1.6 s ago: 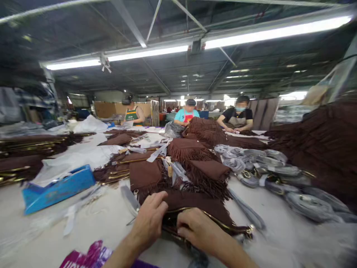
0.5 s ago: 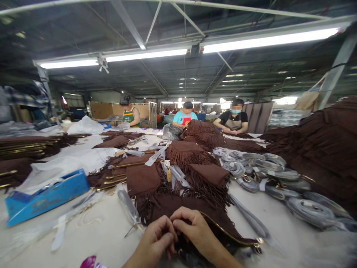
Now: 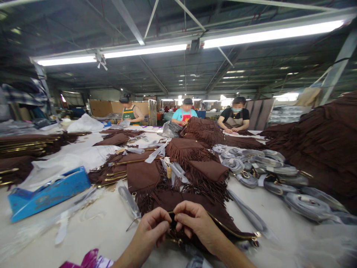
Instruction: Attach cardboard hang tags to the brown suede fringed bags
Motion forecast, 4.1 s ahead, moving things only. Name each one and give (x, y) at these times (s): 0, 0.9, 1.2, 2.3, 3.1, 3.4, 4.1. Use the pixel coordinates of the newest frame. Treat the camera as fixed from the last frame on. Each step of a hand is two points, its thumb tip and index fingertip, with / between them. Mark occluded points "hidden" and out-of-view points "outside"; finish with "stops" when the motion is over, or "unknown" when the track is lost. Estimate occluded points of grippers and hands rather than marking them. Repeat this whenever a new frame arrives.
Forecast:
brown suede fringed bag: (198, 214) (196, 218) (196, 219) (197, 222) (189, 222) (190, 217) (192, 223)
coiled grey shoulder strap: (196, 263) (196, 263) (196, 263) (193, 266) hidden hidden (200, 233)
left hand: (171, 223)/(169, 223) (169, 235)/(172, 227) (170, 235)/(172, 230) (165, 215)/(177, 212) (132, 248)/(147, 234) (143, 223)/(146, 227) outside
right hand: (175, 215)/(175, 215) (175, 225)/(175, 233) (175, 228)/(176, 240) outside (234, 244)/(221, 238) (273, 257)/(247, 244) (248, 255)/(253, 267)

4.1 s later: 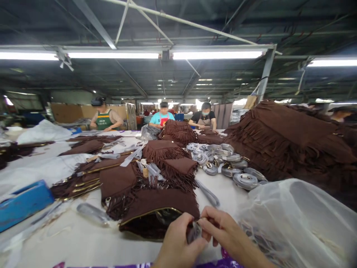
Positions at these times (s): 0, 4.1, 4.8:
brown suede fringed bag: (161, 211) (191, 187) (191, 187)
right hand: (198, 222)/(202, 230) (336, 232)/(328, 228) outside

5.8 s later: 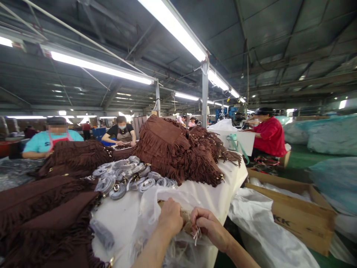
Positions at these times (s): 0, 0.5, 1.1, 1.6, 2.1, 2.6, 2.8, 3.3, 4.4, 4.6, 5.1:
brown suede fringed bag: (70, 255) (70, 255) (70, 255) (70, 255) (70, 255) (70, 255) (70, 255) (70, 255) outside outside outside
cardboard hang tag with white string: (185, 218) (182, 218) (137, 201) outside outside outside outside outside hidden hidden hidden
left hand: (179, 219)/(180, 215) (181, 229)/(180, 214) (137, 199)/(135, 203) outside outside outside outside unknown
right hand: (197, 226)/(194, 225) (195, 229)/(192, 226) (181, 235)/(177, 227) unknown

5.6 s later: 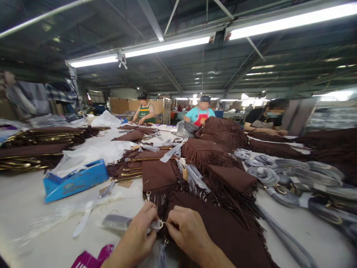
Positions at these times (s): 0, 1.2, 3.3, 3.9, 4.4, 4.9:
grey plastic-wrapped wrist strap: (120, 223) (130, 195) hidden hidden (151, 197) (144, 200)
left hand: (151, 230)/(156, 229) (146, 219)/(153, 220) unknown
right hand: (171, 224)/(171, 231) (166, 224)/(166, 233) (245, 166)/(244, 160) (239, 167)/(237, 164) (213, 198)/(210, 185) (168, 248)/(168, 247)

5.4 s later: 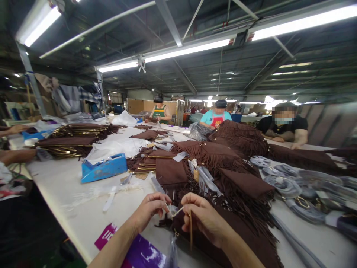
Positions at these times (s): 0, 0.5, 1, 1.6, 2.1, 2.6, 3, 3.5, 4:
cardboard hang tag with white string: (191, 229) (182, 228) (182, 223) (188, 218) (188, 197) (173, 205) (161, 216) (160, 214) (159, 214)
left hand: (166, 206)/(166, 208) (167, 205)/(167, 207) (177, 209)/(171, 214) (170, 200)/(167, 207) (166, 203)/(164, 200) (169, 204)/(173, 205) (142, 197)/(146, 196) (154, 212)/(163, 209) (158, 205)/(161, 209)
right hand: (183, 210)/(182, 208) (170, 204)/(168, 211) (174, 201)/(174, 210) (176, 201)/(179, 203) (181, 199)/(182, 195) (176, 213)/(174, 213) (181, 212)/(175, 211) (165, 217)/(166, 216) (167, 213)/(167, 215)

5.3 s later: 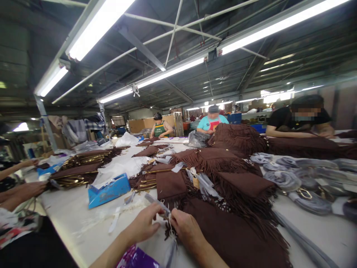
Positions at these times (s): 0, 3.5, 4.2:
brown suede fringed bag: (231, 237) (201, 160) (201, 160)
grey plastic-wrapped wrist strap: (156, 204) (129, 202) (127, 201)
left hand: (159, 222)/(167, 218) (137, 210)/(141, 211) (138, 212)/(141, 213)
right hand: (174, 219)/(173, 223) (203, 192)/(209, 202) (162, 197)/(160, 203)

